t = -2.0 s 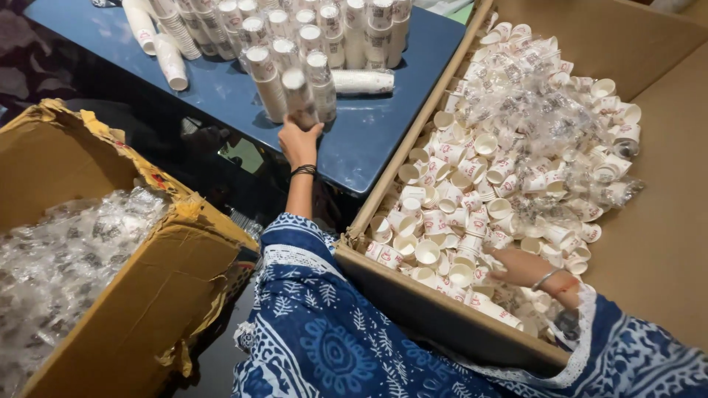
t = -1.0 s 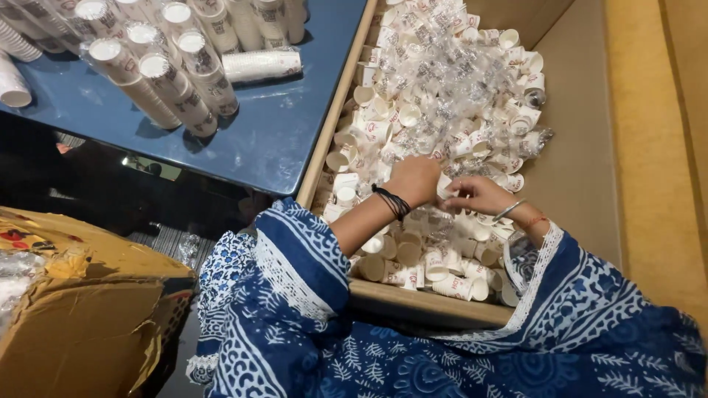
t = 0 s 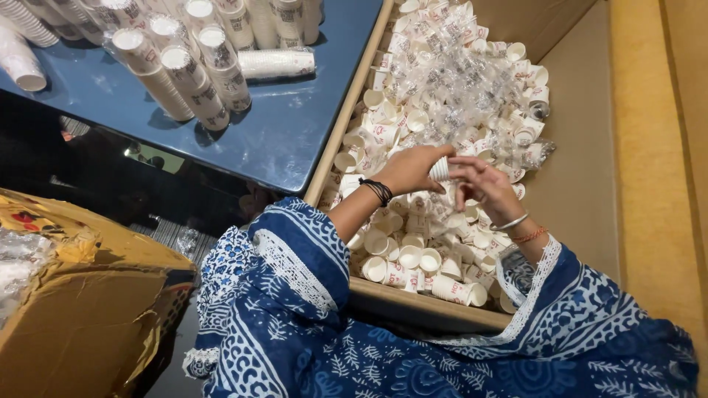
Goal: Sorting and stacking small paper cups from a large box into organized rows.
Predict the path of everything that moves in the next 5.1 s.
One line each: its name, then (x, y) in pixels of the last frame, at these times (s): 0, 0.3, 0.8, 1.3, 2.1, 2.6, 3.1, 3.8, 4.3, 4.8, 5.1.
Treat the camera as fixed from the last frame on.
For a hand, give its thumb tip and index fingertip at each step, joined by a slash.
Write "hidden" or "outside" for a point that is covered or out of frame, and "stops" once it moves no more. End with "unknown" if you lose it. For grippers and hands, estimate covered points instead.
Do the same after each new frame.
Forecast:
tall stack of paper cups: (438, 169) (424, 156) (400, 134) (374, 110) (377, 112) (387, 121) (426, 172) (443, 174) (453, 177) (445, 185) (445, 180)
white paper cup with red print: hidden hidden hidden hidden hidden (411, 203) (509, 198) (510, 220) (524, 170) (472, 234) (500, 180)
left hand: (441, 193)/(452, 153) (384, 162)/(383, 143) (365, 124)/(368, 109) (369, 123)/(362, 100) (377, 127)/(367, 104) (386, 136)/(379, 113) (421, 197)/(434, 156) (443, 202)/(460, 163) (464, 205)/(472, 158) (445, 210)/(471, 156) (451, 211)/(469, 165)
right hand: (466, 174)/(452, 164) (442, 186)/(430, 177) (385, 111)/(394, 103) (385, 129)/(391, 113) (381, 172)/(379, 159) (410, 218)/(405, 197) (504, 210)/(489, 190) (503, 244)/(479, 219) (531, 180)/(530, 151) (473, 249)/(460, 219) (486, 202)/(487, 169)

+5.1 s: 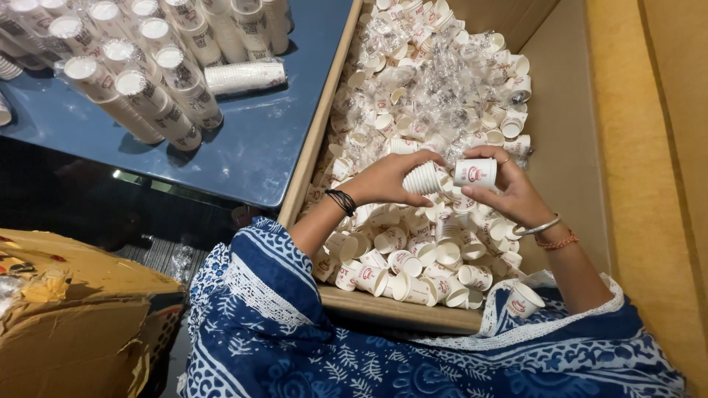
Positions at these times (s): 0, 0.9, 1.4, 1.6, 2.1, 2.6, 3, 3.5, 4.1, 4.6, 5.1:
tall stack of paper cups: (421, 178) (413, 187) (432, 199) (413, 196) (423, 191) (425, 202) (430, 186) (429, 187) (416, 187) (428, 183) (429, 139)
few nested paper cups: (447, 224) (459, 218) (449, 200) hidden hidden hidden hidden hidden hidden hidden hidden
left hand: (429, 209)/(444, 161) (401, 209)/(423, 171) (415, 217)/(451, 178) (393, 213)/(420, 179) (408, 211)/(438, 171) (410, 225)/(443, 175) (425, 212)/(456, 166) (418, 209)/(447, 165) (405, 210)/(429, 171) (413, 210)/(438, 149) (432, 174)/(430, 130)
right hand: (463, 197)/(463, 163) (469, 206)/(458, 200) (451, 199)/(449, 187) (451, 240)/(443, 234) (463, 196)/(453, 189) (461, 211)/(441, 194) (466, 204)/(448, 182) (470, 215)/(472, 190) (459, 214)/(456, 189) (451, 194)/(454, 141) (481, 179)/(471, 165)

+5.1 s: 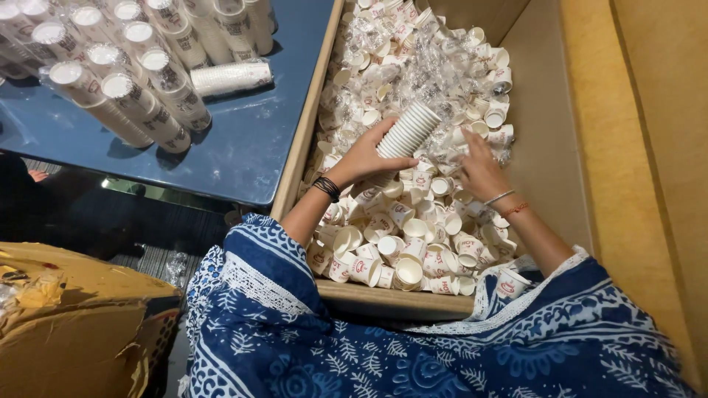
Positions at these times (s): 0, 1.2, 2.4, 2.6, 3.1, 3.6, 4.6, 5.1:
tall stack of paper cups: (408, 132) (427, 170) (492, 118) (491, 115) (493, 117) (493, 115) (471, 129) (457, 142)
clear plastic sleeve: hidden hidden hidden (379, 145) (376, 160) (402, 169) (407, 196) (393, 154)
left hand: (413, 166)/(410, 123) (368, 120)/(385, 113) (341, 165)/(339, 155) (367, 147)/(366, 143) (364, 165)/(358, 152) (387, 188)/(392, 178) (398, 202)/(390, 204) (386, 144)/(385, 145)
right hand: (463, 169)/(453, 156) (471, 153)/(411, 148) (554, 126)/(494, 108) (551, 125)/(495, 106) (549, 122)/(494, 106) (551, 124)/(496, 104) (532, 121)/(471, 108) (495, 140)/(453, 132)

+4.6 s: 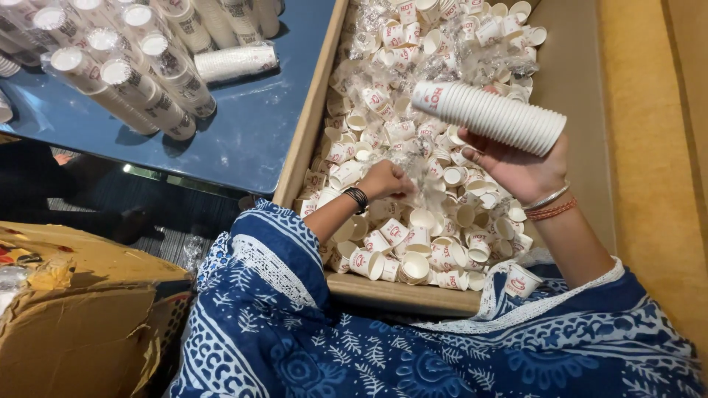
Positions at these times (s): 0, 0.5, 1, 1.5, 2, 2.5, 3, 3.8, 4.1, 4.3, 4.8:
tall stack of paper cups: (489, 117) (472, 132) (446, 155) (444, 163) (439, 173) (437, 132) (416, 151) (435, 161) (428, 168) (421, 164) (423, 146)
clear plastic sleeve: (420, 186) (405, 143) (397, 125) (392, 123) (396, 140) (398, 115) (421, 155) (438, 153) (431, 163) (423, 161) (423, 146)
left hand: (411, 192)/(403, 194) (400, 132)/(399, 132) (394, 130)/(385, 130) (390, 136)/(385, 133) (391, 147)/(382, 145) (398, 129)/(395, 133) (445, 168)/(441, 179) (446, 195)/(429, 112) (440, 184)/(433, 120) (436, 177)/(428, 138) (429, 144)/(434, 98)
right hand: (556, 109)/(490, 95) (515, 130)/(471, 121) (488, 148)/(443, 120) (475, 156)/(432, 134) (510, 175)/(423, 141) (467, 148)/(451, 115) (451, 166)/(466, 170) (481, 129)/(485, 120) (452, 157)/(451, 138) (435, 169)/(446, 137) (473, 123)/(478, 114)

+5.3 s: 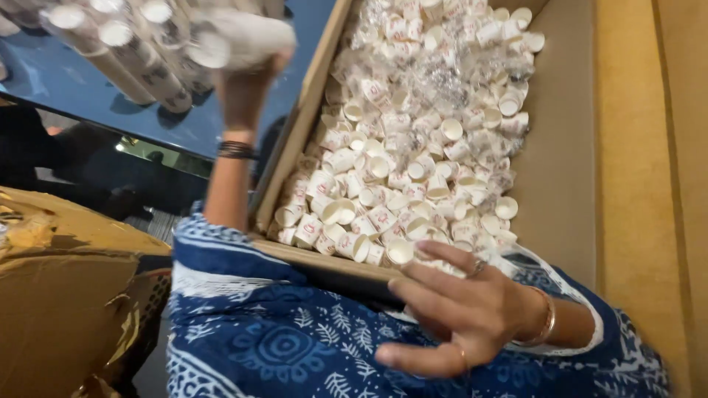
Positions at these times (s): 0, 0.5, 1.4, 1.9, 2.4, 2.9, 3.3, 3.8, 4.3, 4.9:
wrapped stack of paper cups: (146, 66) (146, 66) (52, 58) (29, 42) (36, 32) (62, 48) stops
tall stack of paper cups: (238, 41) (177, 94) (118, 64) (103, 52) (96, 43) stops
clear plastic sleeve: (238, 41) (177, 94) (118, 64) (103, 52) (96, 43) stops
wrapped stack of paper cups: (102, 55) (102, 55) (11, 51) outside outside outside hidden hidden hidden hidden
left hand: (278, 70)/(256, 51) (221, 127)/(180, 118) (172, 89)/(68, 95) (160, 72)/(57, 82) (156, 66)/(47, 71) (254, 62)/(199, 19) (392, 214)/(394, 185) (403, 215)/(412, 205) (402, 216)/(419, 196) (413, 220)/(414, 198)
right hand: (403, 295)/(381, 335) (474, 361)/(469, 366) (479, 314)/(471, 290) (497, 240)/(482, 219) (495, 251)/(482, 235) (463, 216)/(450, 201) (440, 246)/(424, 217) (431, 250)/(419, 227) (438, 225)/(424, 205) (435, 223)/(434, 224)

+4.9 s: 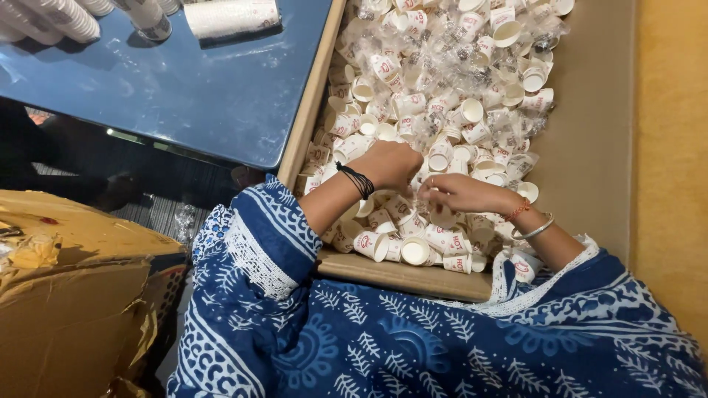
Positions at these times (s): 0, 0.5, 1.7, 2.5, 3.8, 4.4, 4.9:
short stack of paper cups: (418, 177) (419, 162) (427, 148) (421, 132) (420, 153) (407, 129) (424, 144)
left hand: (407, 196)/(408, 173) (418, 183)/(435, 121) (418, 181)/(438, 121) (418, 160)/(437, 106) (424, 182)/(439, 130) (399, 166)/(400, 138) (411, 172)/(430, 104)
right hand: (430, 198)/(429, 200) (442, 182)/(431, 178) (430, 168)/(437, 123) (444, 141)/(443, 117) (431, 155)/(430, 149) (451, 201)/(436, 197) (446, 145)/(438, 134)

